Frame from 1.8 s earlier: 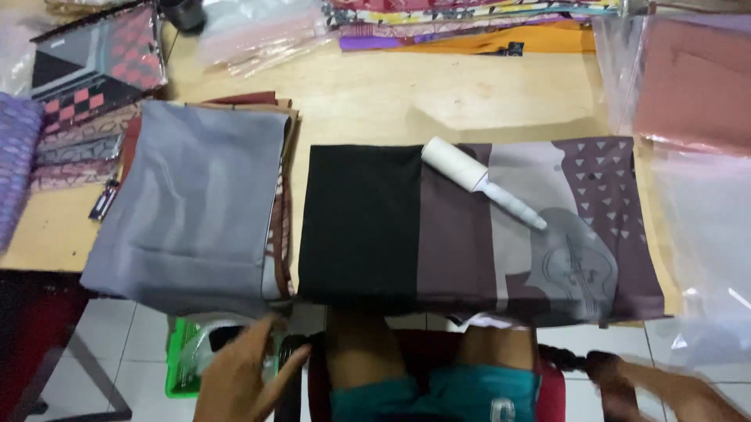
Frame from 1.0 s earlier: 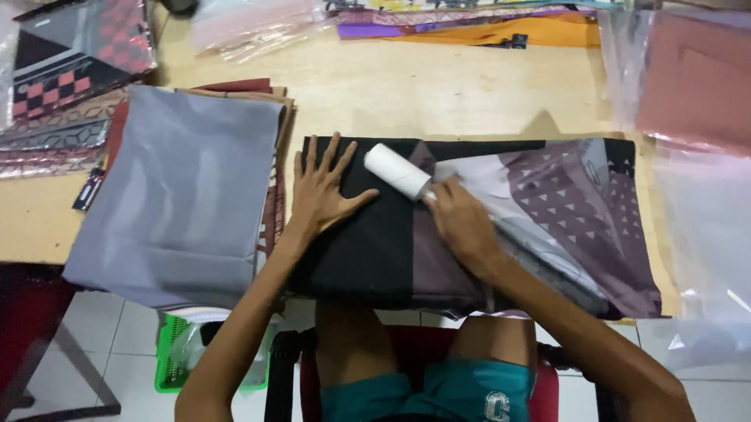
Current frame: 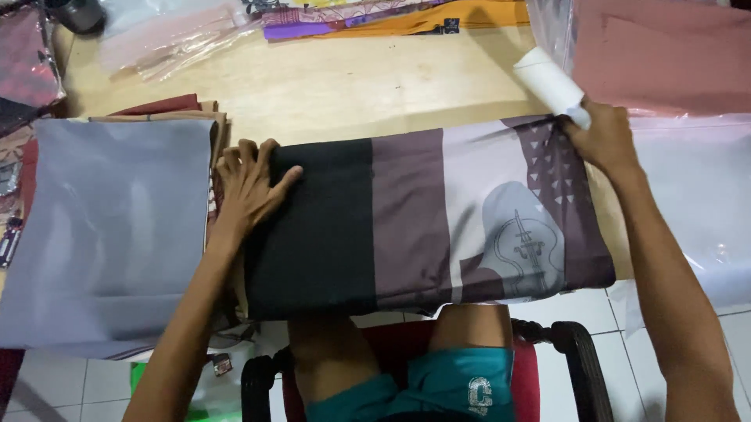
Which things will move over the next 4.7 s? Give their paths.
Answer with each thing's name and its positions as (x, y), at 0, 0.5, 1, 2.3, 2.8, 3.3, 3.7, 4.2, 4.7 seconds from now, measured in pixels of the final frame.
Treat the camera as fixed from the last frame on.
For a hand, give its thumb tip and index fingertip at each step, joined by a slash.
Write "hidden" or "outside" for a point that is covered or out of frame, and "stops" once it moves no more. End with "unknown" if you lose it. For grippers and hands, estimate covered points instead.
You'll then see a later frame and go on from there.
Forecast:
white lint roller: (561, 94) (517, 136) (531, 168) (600, 64) (602, 73) (651, 313) (635, 286) (660, 295) (506, 277)
left hand: (300, 174)/(277, 150) (349, 192)/(327, 143) (383, 204)/(369, 143) (423, 128)/(417, 131) (423, 131)/(408, 128) (422, 143)/(396, 136) (422, 142)/(399, 135) (419, 143)/(399, 130) (469, 223)/(472, 158)
right hand: (568, 124)/(572, 114) (537, 159)/(540, 139) (530, 205)/(543, 185) (569, 110)/(580, 109) (577, 113)/(590, 118) (619, 297)/(616, 291) (597, 294)/(597, 290) (619, 306)/(617, 306) (523, 321)/(539, 308)

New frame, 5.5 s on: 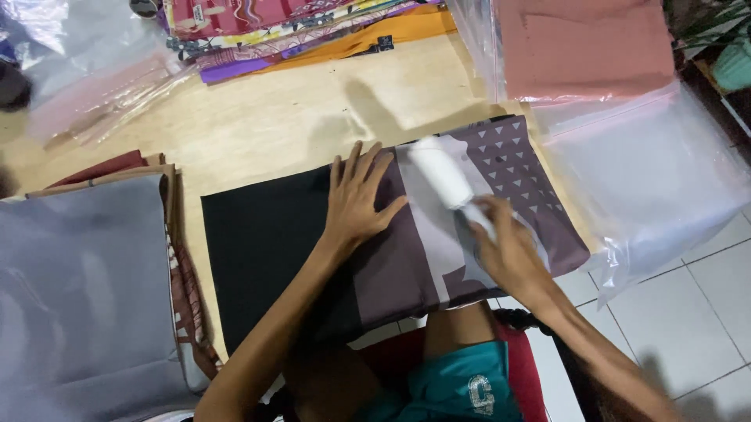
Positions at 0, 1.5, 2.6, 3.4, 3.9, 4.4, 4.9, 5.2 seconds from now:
white lint roller: (453, 189) (496, 156) (528, 152) (568, 242) (576, 239) (635, 261) (611, 261) (659, 257)
left hand: (410, 202)/(393, 153) (413, 214)/(389, 154) (409, 214)/(387, 155) (419, 218)/(415, 176) (420, 222)/(414, 176) (439, 182)/(437, 149) (493, 122)/(489, 118) (493, 103)/(492, 104)
right hand: (476, 227)/(479, 203) (512, 199)/(514, 182) (534, 195)/(541, 174) (566, 290)/(577, 280) (577, 284)/(587, 274) (569, 278)/(584, 276) (560, 274)/(561, 273) (596, 266)/(595, 263)

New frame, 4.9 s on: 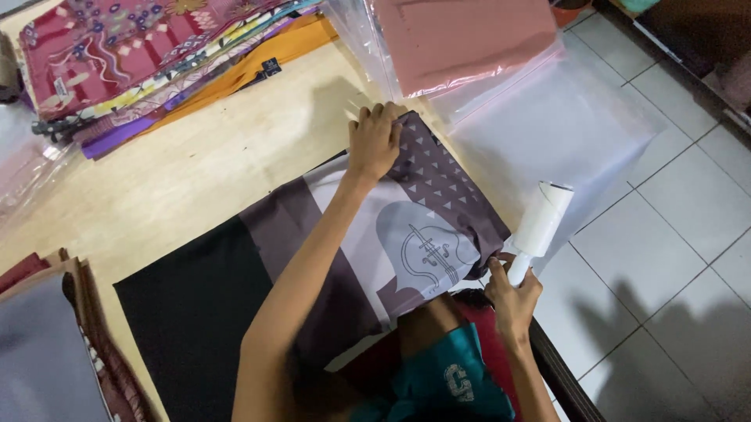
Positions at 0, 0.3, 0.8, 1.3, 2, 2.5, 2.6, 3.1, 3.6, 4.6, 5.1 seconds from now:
white lint roller: (536, 234) (572, 225) (558, 219) (561, 227) (433, 272) (435, 259) (474, 232) (422, 271) (451, 257) (367, 218) (358, 198)
left hand: (398, 124)/(392, 122) (391, 107)/(389, 108) (398, 113)/(397, 110) (406, 128)/(393, 109) (185, 258)/(165, 258) (152, 268)/(139, 264) (151, 269)/(135, 265) (306, 330)/(265, 278) (305, 338)/(260, 283) (338, 268)/(301, 194) (338, 269)/(296, 191)
right hand: (494, 259)/(496, 256) (520, 245)/(520, 242) (518, 246)/(518, 249) (516, 247)/(523, 245) (456, 313)/(459, 291) (463, 296)/(467, 282) (490, 273)/(495, 263) (451, 312)/(451, 290) (478, 299)/(480, 281) (396, 246)/(395, 229) (390, 226)/(387, 205)

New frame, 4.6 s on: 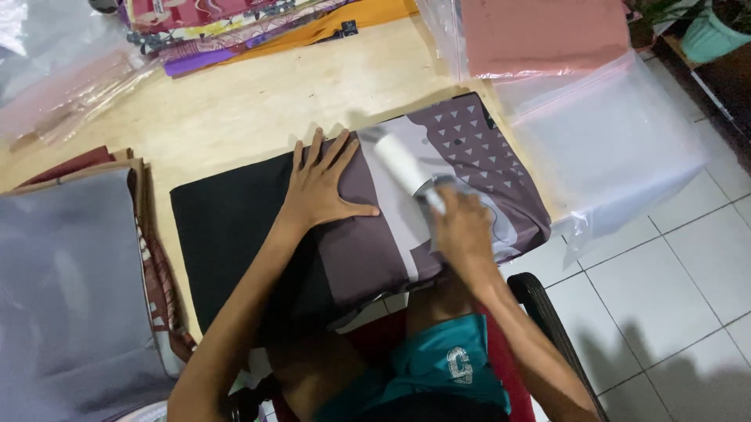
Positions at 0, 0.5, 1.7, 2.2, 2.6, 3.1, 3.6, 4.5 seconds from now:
white lint roller: (413, 177) (409, 157) (481, 89) (509, 91) (519, 111) (514, 129) (569, 191) (560, 225)
left hand: (377, 217)/(358, 142) (377, 217)/(354, 137) (377, 216)/(351, 136) (380, 206)/(362, 133) (466, 142)/(477, 131) (456, 97)/(458, 83) (474, 100)/(478, 94) (478, 87)/(493, 83)
right hand: (436, 208)/(437, 194) (434, 188)/(434, 169) (480, 131)/(494, 128) (503, 136)/(514, 134) (499, 163)/(512, 156) (505, 169)/(518, 174) (532, 222)/(542, 222) (529, 252)/(534, 257)

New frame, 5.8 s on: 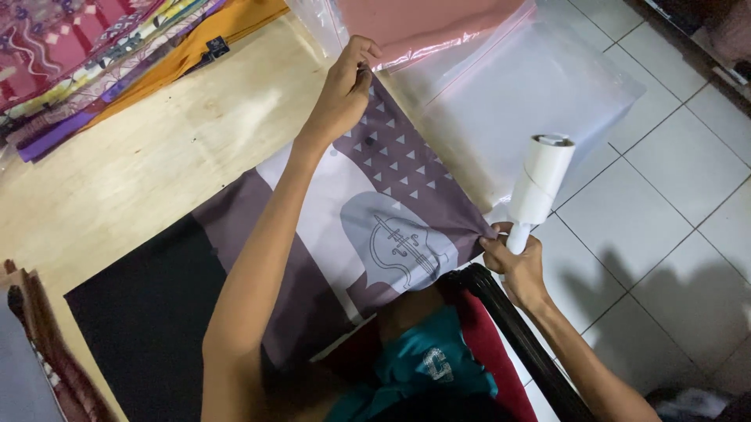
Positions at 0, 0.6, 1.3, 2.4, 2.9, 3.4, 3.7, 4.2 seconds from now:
white lint roller: (535, 196) (541, 223) (500, 206) (510, 215) (510, 209) (514, 204) (532, 190) (504, 201)
left hand: (363, 75)/(379, 60) (392, 108)/(382, 103) (369, 85)/(371, 72) (347, 104)/(355, 78) (351, 94)/(358, 72) (361, 84)/(366, 63) (370, 83)/(369, 60) (367, 94)/(370, 74)
right hand: (483, 241)/(493, 236) (495, 237)/(495, 242) (472, 235)/(473, 242) (475, 234)/(476, 245) (466, 237)/(474, 233) (480, 231)/(480, 232) (495, 221)/(494, 223) (473, 231)/(478, 234)

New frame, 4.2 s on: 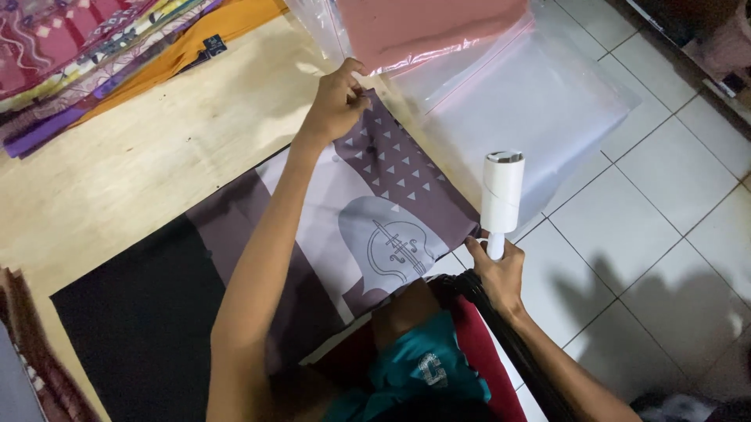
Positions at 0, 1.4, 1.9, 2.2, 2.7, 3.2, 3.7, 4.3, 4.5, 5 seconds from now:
white lint roller: (501, 209) (380, 215) (335, 144) (364, 113) (400, 100) (361, 146) (331, 84) (345, 74) (344, 76) (330, 112)
black and mauve scarf with violin print: (277, 258) (267, 273) (267, 273) (267, 273) (267, 273) (267, 273) (289, 264) (277, 263) stops
left hand: (365, 98)/(369, 78) (267, 233)/(223, 188) (268, 240)/(223, 193) (268, 239)/(222, 192) (267, 238)/(222, 191) (265, 238)/(212, 185) (293, 166)/(279, 158) (266, 183)/(258, 169) (256, 188)/(252, 184) (262, 194)/(257, 201)
right hand: (470, 238)/(474, 241) (398, 268)/(404, 238) (360, 181)/(358, 166) (382, 163)/(385, 141) (420, 136)/(421, 121) (379, 179)/(390, 147) (358, 111)/(351, 97) (367, 95)/(369, 102) (363, 100)/(367, 102) (353, 128)/(345, 122)

